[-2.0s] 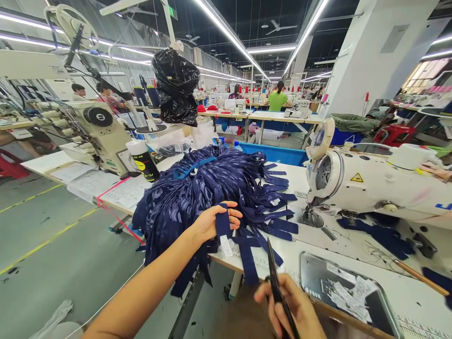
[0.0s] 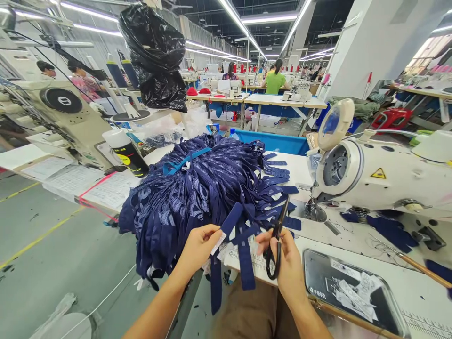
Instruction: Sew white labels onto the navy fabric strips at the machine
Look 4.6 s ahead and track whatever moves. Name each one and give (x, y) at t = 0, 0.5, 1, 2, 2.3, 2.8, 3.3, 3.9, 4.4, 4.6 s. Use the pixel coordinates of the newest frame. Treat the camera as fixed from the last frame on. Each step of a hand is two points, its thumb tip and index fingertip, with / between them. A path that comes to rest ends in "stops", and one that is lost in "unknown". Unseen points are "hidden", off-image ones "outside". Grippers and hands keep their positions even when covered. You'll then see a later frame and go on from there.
black scissors: (275, 240) (248, 280) (246, 270) (252, 266) (251, 283) (252, 276) (250, 271) (274, 257) (273, 258) (271, 262)
navy fabric strip with white label: (229, 223) (223, 218) (222, 218) (216, 218) (213, 216) (213, 217) (214, 219) (239, 275) stops
navy fabric strip with white label: hidden (242, 228) (242, 228) (234, 226) (232, 223) (234, 221) (233, 221) (262, 254) (255, 278) (252, 277)
left hand: (224, 233)/(227, 238) (222, 233)/(225, 231) (221, 233)/(225, 232) (227, 237)/(229, 237) (225, 234)/(227, 231) (226, 238)/(228, 232) (228, 238)/(230, 233) (224, 249)/(241, 246) (229, 249)/(242, 244) (232, 248)/(242, 242)
right hand: (271, 236)/(267, 236) (255, 269)/(238, 289) (250, 258)/(237, 278) (255, 257)/(242, 271) (258, 278)/(240, 296) (257, 269)/(243, 284) (256, 266)/(240, 280) (285, 247)/(260, 256) (259, 265)/(259, 258) (255, 267)/(258, 260)

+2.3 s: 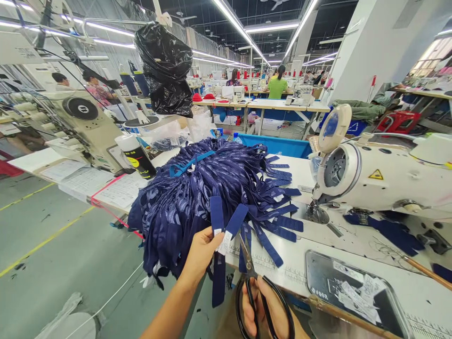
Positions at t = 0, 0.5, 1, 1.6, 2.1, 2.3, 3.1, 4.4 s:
black scissors: (253, 281) (254, 274) (252, 269) (276, 256) (275, 257) (273, 261) (269, 265) hidden
navy fabric strip with white label: (217, 216) (217, 217) (218, 218) (241, 272) (243, 273) (241, 272) (240, 268) (222, 189)
navy fabric strip with white label: (235, 222) (237, 220) (236, 220) (264, 252) (257, 274) (254, 274) (253, 265) (237, 187)
left hand: (228, 233)/(230, 230) (229, 237)/(231, 232) (231, 236)/(233, 232) (227, 247)/(243, 244) (232, 248)/(245, 242) (235, 247)/(245, 241) (243, 248)/(247, 237) (238, 204)/(235, 207)
right hand: (260, 276)/(242, 294) (259, 267)/(245, 282) (258, 263)/(243, 278) (286, 246)/(262, 255) (261, 263)/(262, 258) (257, 266)/(260, 259) (258, 267)/(261, 258) unknown

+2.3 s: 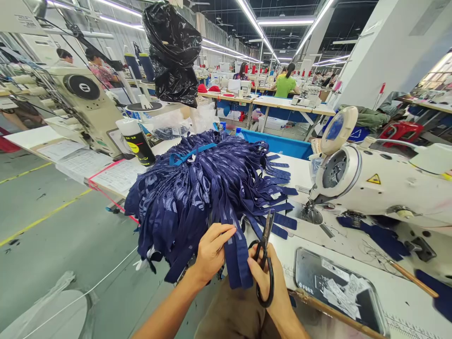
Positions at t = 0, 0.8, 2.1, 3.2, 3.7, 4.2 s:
black scissors: (264, 254) (260, 258) hidden (313, 268) (312, 268) (263, 252)
navy fabric strip with white label: (232, 262) (232, 257) (221, 180) (240, 252) hidden hidden
navy fabric strip with white label: (244, 264) (244, 256) (234, 181) (257, 245) hidden hidden
left hand: (228, 237)/(239, 232) (236, 240)/(241, 230) (236, 196)/(231, 200) (226, 242)/(247, 237) (249, 219)/(254, 220) (255, 202)/(253, 207)

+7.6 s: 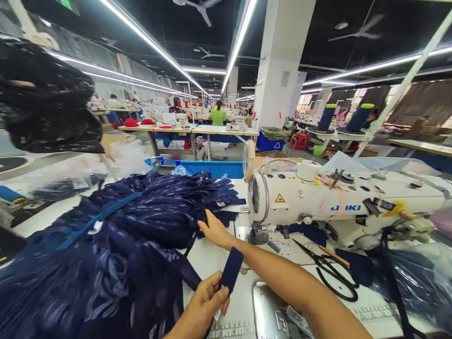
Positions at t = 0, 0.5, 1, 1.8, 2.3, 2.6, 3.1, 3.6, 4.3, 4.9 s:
small metal blade: (273, 247) (273, 247) (274, 247) (275, 249) (250, 280) (232, 293) (218, 272) (220, 278) (221, 280) (222, 282)
navy fabric strip with white label: (231, 270) (238, 286) (239, 287) (230, 286) (231, 287) (227, 277) (216, 283) (215, 284) (222, 271) (224, 272)
left hand: (228, 278)/(225, 294) (222, 286)/(229, 289) (215, 296)/(225, 298) (210, 305)/(215, 305) (208, 292)/(218, 277) (206, 296)/(215, 296) (201, 313)/(216, 297) (200, 314)/(215, 297) (203, 311)/(215, 296) (206, 312)/(214, 297)
right hand: (198, 223)/(201, 211) (222, 244)/(217, 227) (257, 266)/(251, 262) (277, 252)/(279, 252) (255, 284)/(254, 292) (237, 302)/(231, 305) (218, 275)/(222, 283) (219, 278)/(213, 275) (218, 281)/(213, 275) (221, 284)/(215, 281)

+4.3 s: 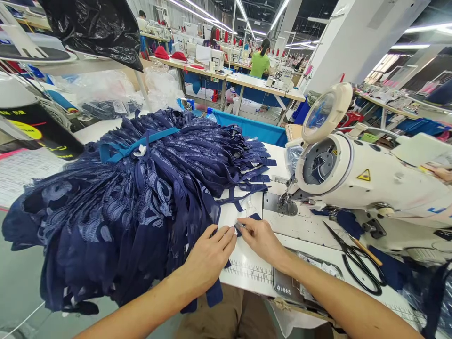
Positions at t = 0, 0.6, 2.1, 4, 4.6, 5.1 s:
small metal blade: (240, 228) (242, 229) (243, 232) (289, 233) stops
navy fabric strip with white label: (247, 222) (249, 223) (248, 223) hidden (245, 209) (243, 207)
right hand: (241, 228)/(235, 222) (244, 231)/(236, 227) (247, 234)/(237, 229) (364, 232)/(351, 230) (322, 253)/(304, 235) (259, 236)/(237, 219)

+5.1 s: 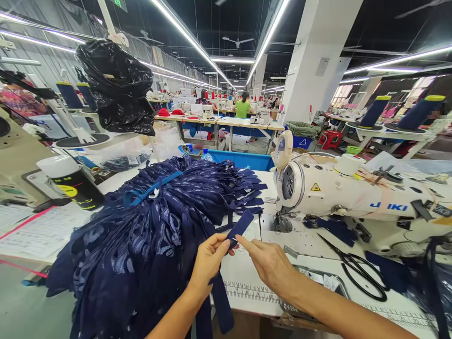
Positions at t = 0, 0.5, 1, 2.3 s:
right hand: (256, 250)/(237, 238) (255, 250)/(237, 237) (256, 249)/(238, 234) (250, 243)/(237, 233)

